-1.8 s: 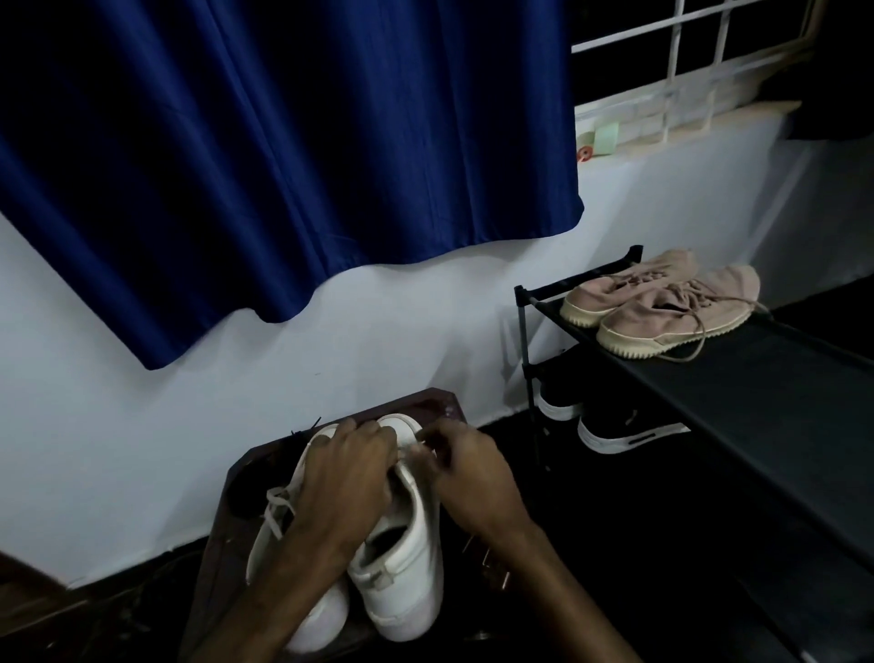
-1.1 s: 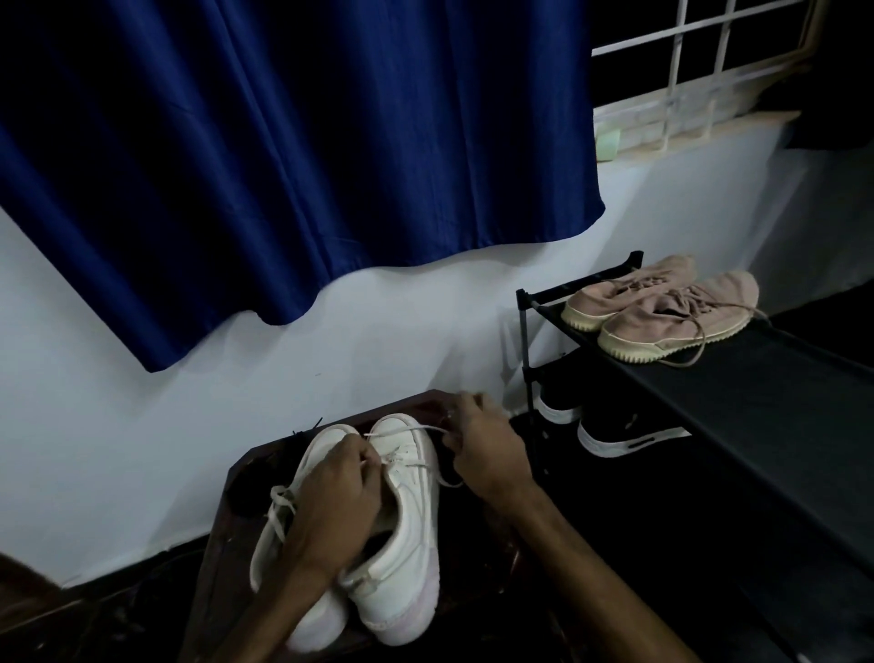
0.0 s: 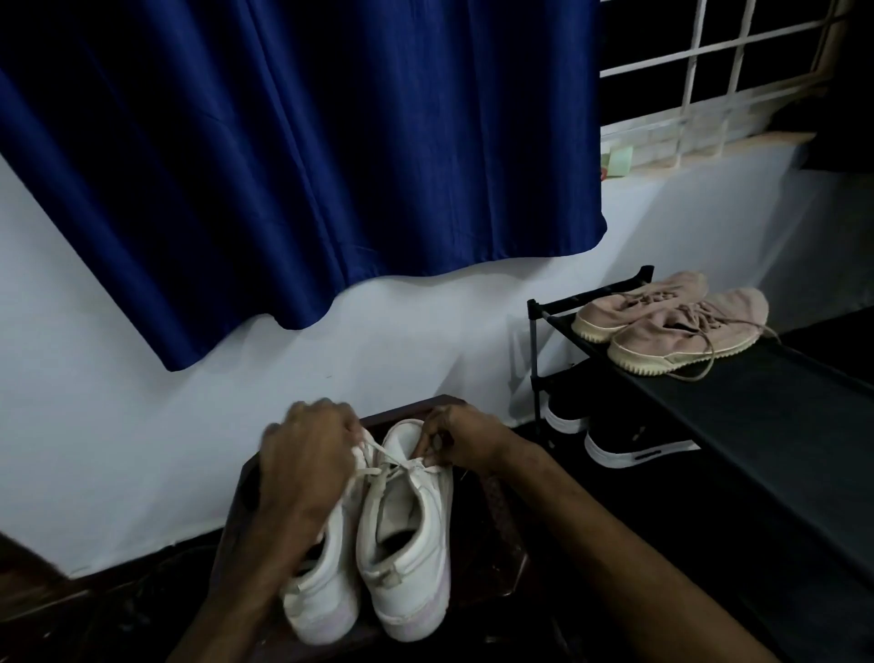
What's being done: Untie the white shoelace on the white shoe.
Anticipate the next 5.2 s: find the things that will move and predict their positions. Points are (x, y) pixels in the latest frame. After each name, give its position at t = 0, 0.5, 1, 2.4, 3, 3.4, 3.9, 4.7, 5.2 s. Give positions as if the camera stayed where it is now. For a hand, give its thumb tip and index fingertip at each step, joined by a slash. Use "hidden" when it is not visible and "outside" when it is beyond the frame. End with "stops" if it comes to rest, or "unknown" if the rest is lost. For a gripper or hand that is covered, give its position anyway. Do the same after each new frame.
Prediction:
white shoelace: (385, 458) (411, 471) (353, 462) (372, 470) (384, 478) (388, 473) (403, 464) (417, 462) (397, 469)
left hand: (349, 427)/(361, 430) (400, 461)/(403, 459) (265, 450)/(281, 435) (403, 542)/(383, 528) (398, 512)/(379, 511) (382, 527)/(378, 506) (385, 533)/(377, 503) (382, 530)/(369, 503) (384, 531)/(369, 499)
right hand: (423, 467)/(415, 455) (422, 472)/(415, 460) (427, 469)/(418, 458) (389, 471)/(398, 472) (408, 472)/(403, 471) (402, 473)/(400, 472) (428, 430)/(425, 426) (424, 442)/(420, 423) (398, 475)/(417, 465)

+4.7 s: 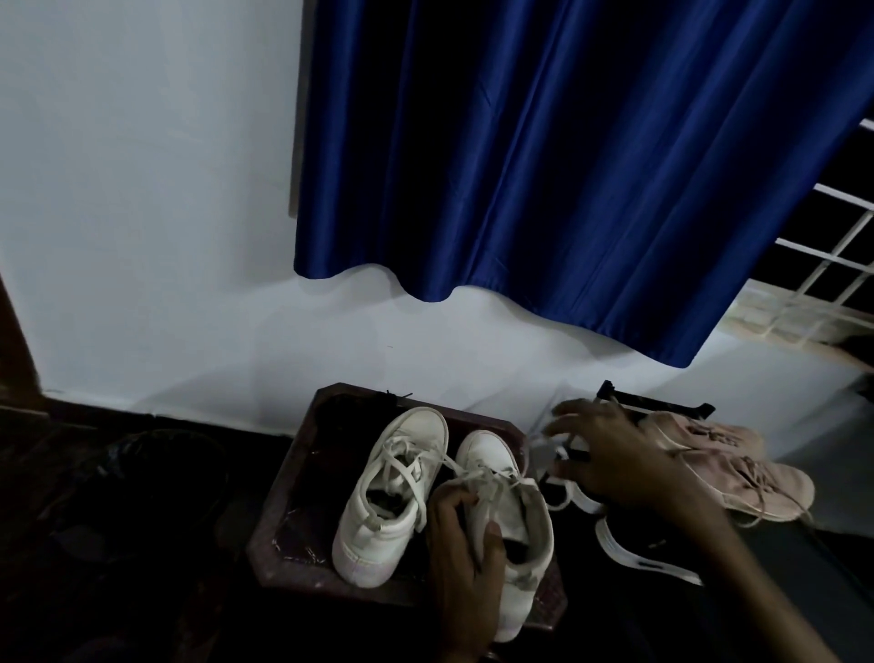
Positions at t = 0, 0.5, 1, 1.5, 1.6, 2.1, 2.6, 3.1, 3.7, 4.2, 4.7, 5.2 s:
white sneaker: (508, 530) (510, 532) (511, 536) (511, 534) (512, 536) (511, 532) (519, 536) (528, 532) (530, 535) (531, 534) (534, 546) (521, 547)
white shoelace: (526, 476) (506, 473) (492, 474) (498, 471) (490, 472) (494, 475) (509, 479) (533, 437) (499, 457) (537, 477) (547, 487) (544, 476)
left hand: (495, 520)/(485, 491) (495, 522)/(484, 488) (492, 520)/(481, 483) (488, 516)/(483, 484) (488, 516)/(485, 482) (490, 514)/(487, 484) (489, 514)/(487, 492) (502, 529)/(518, 499) (512, 543)/(524, 543) (525, 547)/(518, 545) (537, 470)/(550, 470) (524, 467)/(524, 454)
right hand: (546, 464)/(539, 444) (513, 479)/(521, 478) (505, 479)/(503, 462) (509, 482)/(507, 461) (508, 482)/(499, 473) (499, 479)/(493, 466) (537, 477)/(532, 484) (539, 319)/(534, 326) (507, 429)/(520, 423) (575, 418)/(573, 423) (549, 474)/(552, 493) (532, 492)/(554, 507)

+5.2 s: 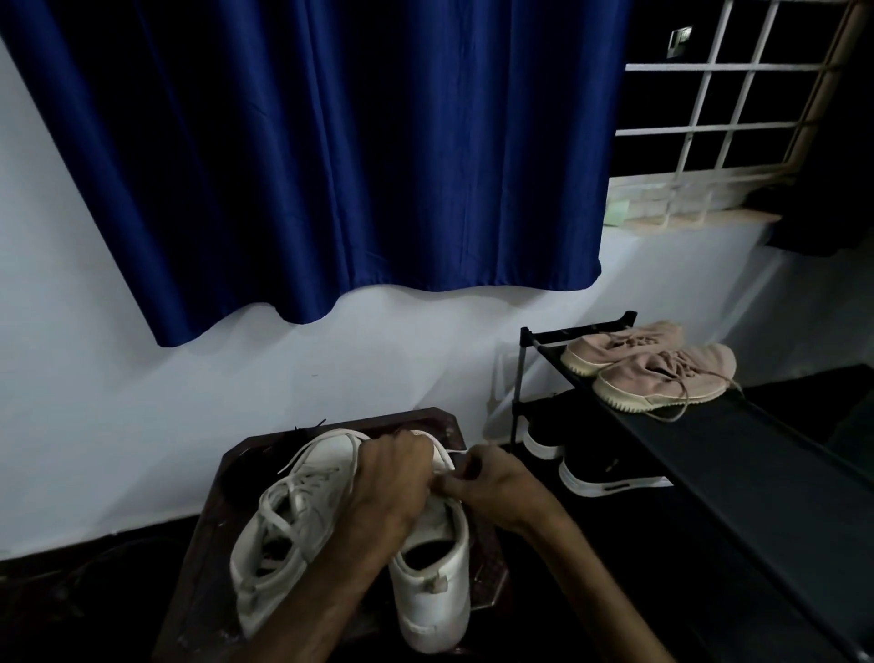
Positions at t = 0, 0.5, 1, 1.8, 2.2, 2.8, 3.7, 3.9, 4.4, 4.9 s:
white shoelace: (442, 458) (441, 459) (392, 472) (398, 470) (394, 471) (391, 458) (378, 468) (393, 479) (374, 477) (370, 478)
left hand: (422, 457)/(423, 443) (435, 459)/(422, 455) (383, 432)/(374, 423) (404, 427)/(410, 423) (399, 430)/(415, 417) (321, 395)/(341, 394) (328, 425)/(348, 417) (408, 457)/(415, 446) (303, 454)/(321, 434) (399, 516)/(379, 498)
right hand: (428, 481)/(458, 486) (399, 498)/(445, 478) (410, 499)/(445, 483) (408, 498)/(446, 478) (408, 497)/(447, 488) (410, 499)/(445, 486) (407, 501)/(443, 492) (406, 498)/(443, 491) (411, 494)/(446, 490) (401, 478)/(397, 478)

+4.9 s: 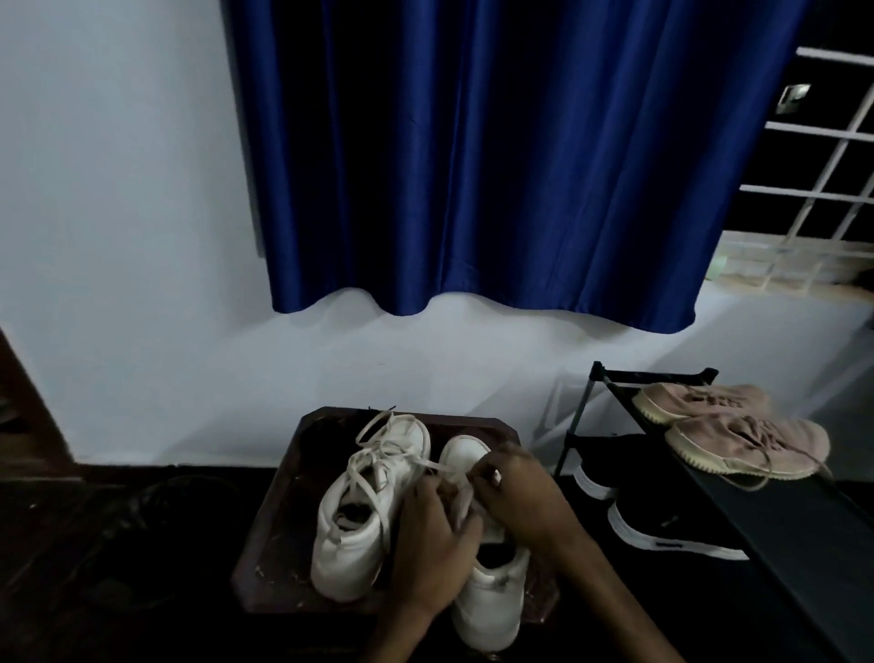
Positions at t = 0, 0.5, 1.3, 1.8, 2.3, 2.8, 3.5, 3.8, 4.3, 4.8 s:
white shoelace: (448, 470) (448, 470) (448, 473) (466, 464) (448, 475) (448, 475) (451, 472) (491, 473) (480, 433) (505, 469)
left hand: (481, 513)/(458, 491) (474, 509)/(458, 500) (473, 518)/(461, 514) (464, 517)/(455, 512) (467, 519)/(457, 508) (468, 520)/(456, 515) (464, 520)/(456, 519) (459, 517)/(456, 529) (459, 517)/(456, 513) (462, 519)/(466, 510)
right hand: (479, 478)/(472, 477) (510, 457)/(515, 460) (487, 472)/(472, 452) (563, 414)/(567, 397) (482, 478)/(483, 473) (479, 480)/(473, 466) (479, 481)/(478, 477) (523, 404)/(530, 412) (426, 337)/(430, 341) (495, 404)/(483, 396)

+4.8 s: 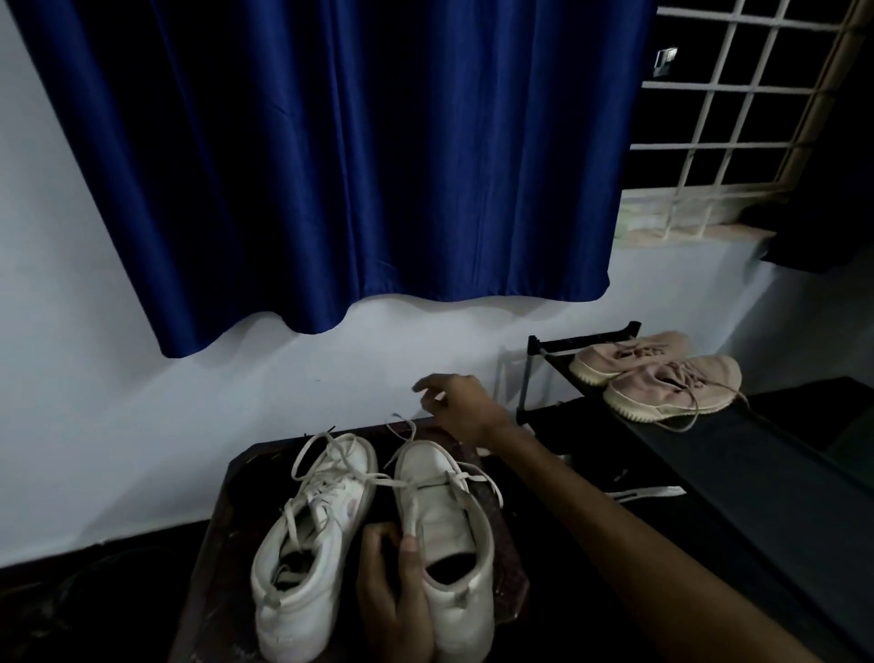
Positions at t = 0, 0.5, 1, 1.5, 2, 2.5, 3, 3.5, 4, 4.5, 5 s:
white shoelace: (444, 473) (457, 465) (420, 474) (461, 469) (423, 465) (403, 454) (449, 453) (429, 474) (379, 466) (381, 472) (377, 478)
left hand: (408, 539)/(411, 528) (448, 469)/(457, 460) (360, 410)/(359, 403) (455, 460)/(456, 453) (409, 440)/(425, 428) (362, 420)/(370, 425) (436, 470)/(441, 464) (424, 458)/(430, 446) (330, 417)/(322, 410) (365, 423)/(375, 422) (358, 451)/(355, 433)
right hand: (429, 403)/(416, 397) (466, 509)/(463, 488) (473, 495)/(464, 491) (476, 500)/(467, 495) (475, 498)/(469, 500) (452, 509)/(465, 505) (471, 508)/(469, 507) (470, 510)/(464, 505) (474, 507)/(468, 505) (474, 508)/(468, 506) (421, 453)/(435, 460)

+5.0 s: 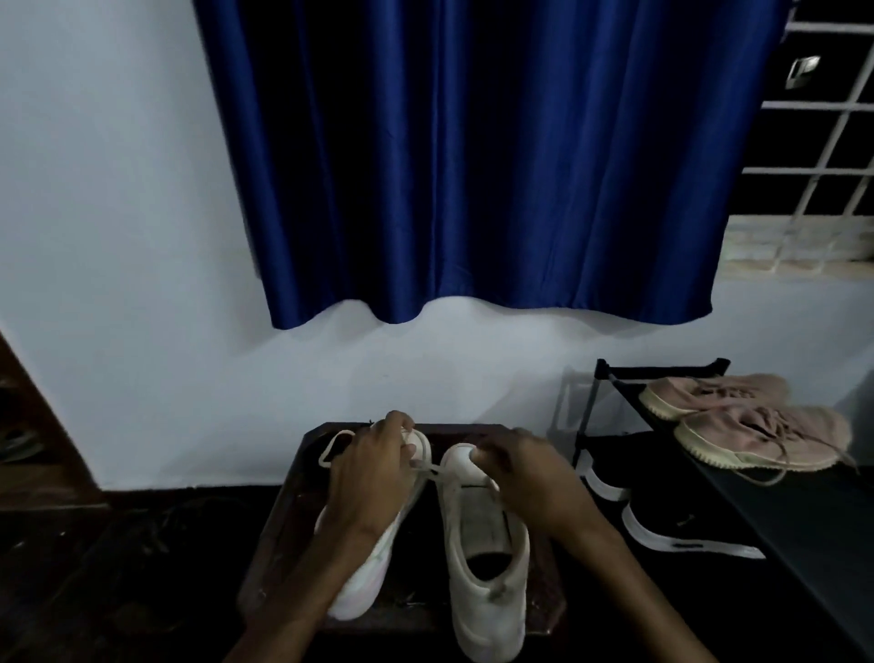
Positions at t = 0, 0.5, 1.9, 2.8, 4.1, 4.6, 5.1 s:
white shoelace: (429, 469) (445, 442) (447, 473) (473, 471) (463, 471) (498, 455) (507, 446)
left hand: (415, 442)/(413, 425) (462, 532)/(452, 490) (458, 529)/(456, 487) (454, 529)/(454, 487) (456, 530)/(458, 486) (453, 528)/(453, 485) (436, 405)/(443, 402)
right hand: (472, 453)/(484, 462) (509, 431)/(518, 434) (471, 477)/(464, 474) (491, 458)/(489, 439) (472, 482)/(462, 461) (507, 424)/(521, 431) (502, 387)/(500, 395)

